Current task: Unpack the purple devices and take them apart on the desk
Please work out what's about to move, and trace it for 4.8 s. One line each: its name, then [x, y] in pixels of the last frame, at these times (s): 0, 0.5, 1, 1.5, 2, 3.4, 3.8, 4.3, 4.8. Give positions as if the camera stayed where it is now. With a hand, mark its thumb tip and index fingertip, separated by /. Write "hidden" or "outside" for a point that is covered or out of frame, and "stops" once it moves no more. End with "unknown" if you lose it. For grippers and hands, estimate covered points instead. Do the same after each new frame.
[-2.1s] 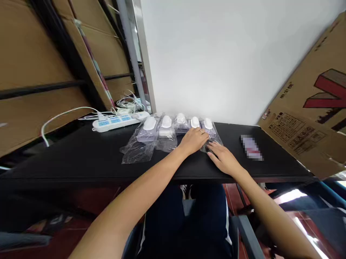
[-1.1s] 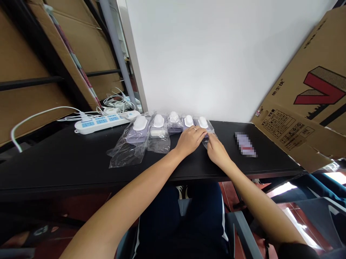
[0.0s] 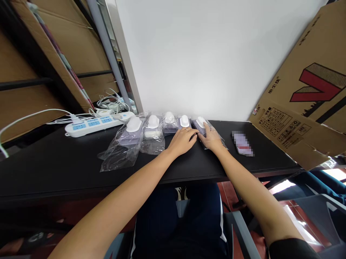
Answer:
purple device body with white brush: [202, 124] [194, 125] [183, 126] [185, 125] [205, 120] [185, 128] [184, 129] [183, 129] [184, 119]
clear plastic bag: [209, 132] [202, 131] [192, 129] [178, 120] [140, 114] [128, 129] [130, 131] [130, 131] [123, 133]
smartphone: [243, 143] [243, 143] [243, 143] [243, 143] [243, 143] [243, 143] [241, 143] [252, 142] [252, 143]
left hand: [196, 135]/[199, 133] [194, 130]/[196, 125] [168, 108]/[172, 111] [159, 101]/[159, 104] [115, 116]/[93, 102] [178, 112]/[184, 116] [179, 114]/[184, 118] [177, 112]/[184, 118] [174, 110]/[175, 112]

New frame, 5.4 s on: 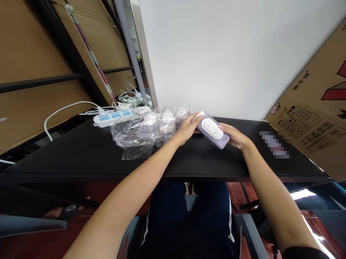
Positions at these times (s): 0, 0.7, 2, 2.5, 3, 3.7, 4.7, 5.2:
purple device body with white brush: [211, 130] [218, 135] [203, 128] [203, 126] [201, 126] [199, 128] [202, 126] [202, 125]
clear plastic bag: [147, 128] [140, 144] [130, 149] [282, 65] [284, 102] [287, 141] stops
small white roller: hidden hidden hidden hidden hidden [209, 113] [210, 122] [211, 119]
left hand: [204, 115]/[205, 115] [197, 114]/[195, 111] [204, 119]/[207, 118] [201, 114]/[203, 118] [198, 112]/[205, 118] [201, 125]/[203, 114] [207, 128]/[205, 120] [206, 126]/[204, 118]
right hand: [218, 125]/[212, 128] [224, 131]/[219, 132] [187, 131]/[189, 111] [275, 95]/[272, 88] unknown

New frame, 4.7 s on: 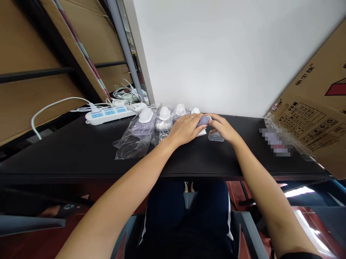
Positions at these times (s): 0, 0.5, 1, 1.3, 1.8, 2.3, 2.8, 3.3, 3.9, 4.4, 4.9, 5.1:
purple device body with white brush: [201, 124] [200, 122] [198, 121] [194, 122] [192, 121] [194, 123] [200, 120] [197, 123] [188, 112] [201, 118] [197, 120] [197, 120]
small white roller: [209, 119] [210, 115] [225, 121] [223, 129] [223, 129] [225, 130] [227, 131] [227, 131] [227, 131] hidden hidden hidden
left hand: [206, 126]/[203, 117] [205, 123]/[202, 115] [201, 117]/[198, 109] [194, 108]/[195, 106] [188, 102]/[190, 110] [190, 104]/[192, 111] [193, 104]/[205, 110] [192, 105]/[206, 113] [187, 102]/[188, 100] [190, 105]/[188, 109] [187, 103]/[186, 113] [187, 103]/[187, 113]
right hand: [208, 121]/[200, 116] [208, 117]/[204, 116] [220, 120]/[222, 121] [218, 126]/[219, 128] [220, 121]/[220, 125] [201, 122]/[205, 106] [194, 134]/[210, 100] [194, 138]/[205, 102] [198, 121]/[203, 111] [214, 114]/[215, 116] [210, 117]/[209, 113] [210, 116]/[210, 112]

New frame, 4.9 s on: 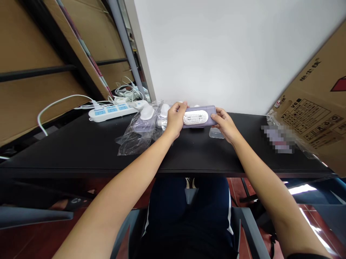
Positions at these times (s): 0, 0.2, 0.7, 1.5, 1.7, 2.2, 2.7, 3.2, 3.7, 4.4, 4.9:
purple device body with white brush: [197, 117] [198, 117] [197, 115] [195, 115] [194, 115] [193, 116] [193, 115] [192, 115] [190, 113] [189, 112] [195, 130]
purple end cap: hidden hidden hidden [211, 113] [211, 113] [212, 114] [212, 113] [216, 112] [226, 107] [240, 105] [245, 105]
metal coil spring: hidden hidden hidden hidden hidden hidden hidden [209, 112] [214, 109] [221, 109] [225, 107]
left hand: [188, 100]/[187, 109] [188, 100]/[187, 109] [186, 97]/[185, 108] [185, 95]/[184, 106] [185, 95]/[183, 106] [184, 96]/[182, 105] [184, 97]/[182, 106] [183, 97]/[181, 106] [181, 97]/[180, 106] [178, 98]/[177, 106] [196, 112]/[192, 119]
right hand: [211, 113]/[210, 110] [210, 113]/[211, 109] [210, 111]/[212, 106] [210, 111]/[212, 104] [209, 111]/[211, 105] [210, 112]/[211, 106] [211, 112]/[211, 106] [216, 109]/[216, 106] [225, 103]/[224, 106] [239, 101]/[237, 104] [245, 100]/[240, 104]

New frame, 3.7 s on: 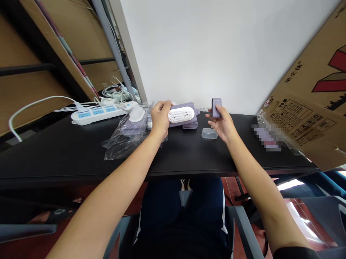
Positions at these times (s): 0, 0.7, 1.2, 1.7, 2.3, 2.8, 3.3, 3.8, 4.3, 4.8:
purple device body with white brush: [181, 114] [179, 113] [187, 131] [188, 135] stops
purple end cap: [216, 108] [230, 106] [235, 106] [229, 107] [219, 111] [216, 137] [212, 142] stops
metal coil spring: [205, 110] [212, 109] [216, 108] [211, 110] [202, 111] [202, 116] [200, 120] [200, 121] [197, 121] [194, 122]
small purple push plate: hidden [200, 112] [205, 108] [200, 114] [189, 112] [195, 119] [196, 121] [195, 120] [192, 122] [192, 122]
left hand: [171, 98]/[171, 107] [168, 99]/[167, 108] [188, 113]/[184, 120] [182, 115]/[181, 120] [193, 122]/[193, 103] [197, 130]/[201, 112] [198, 129]/[201, 114] [197, 122]/[199, 113] [195, 118]/[197, 114] [193, 113]/[192, 123]
right hand: [216, 104]/[215, 107] [229, 101]/[227, 105] [235, 100]/[230, 105] [228, 102]/[225, 107] [216, 108]/[218, 106] [204, 119]/[201, 117] [198, 126]/[196, 120] [196, 127]/[196, 122] [195, 127]/[193, 119] [194, 127]/[193, 119]

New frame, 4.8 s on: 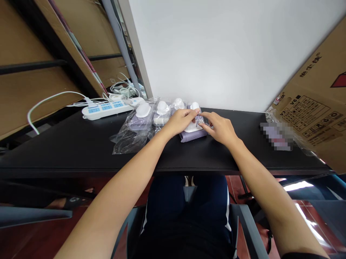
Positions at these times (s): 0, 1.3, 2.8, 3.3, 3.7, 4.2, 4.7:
purple end cap: [218, 139] [218, 139] [204, 115] [203, 111] [195, 102] [192, 103] [195, 106]
metal coil spring: [201, 119] [224, 106] [233, 109] [236, 110] [249, 101] [235, 105] [242, 112]
left hand: [200, 109]/[198, 120] [206, 129]/[207, 117] [206, 122]/[210, 108] [207, 120]/[209, 104] [201, 110]/[195, 93] [197, 111]/[192, 95] [199, 112]/[196, 98]
right hand: [200, 124]/[199, 115] [225, 98]/[227, 104] [210, 113]/[210, 118] [211, 111]/[210, 115] [226, 105]/[223, 106] [229, 118]/[233, 112] [237, 119]/[238, 116]

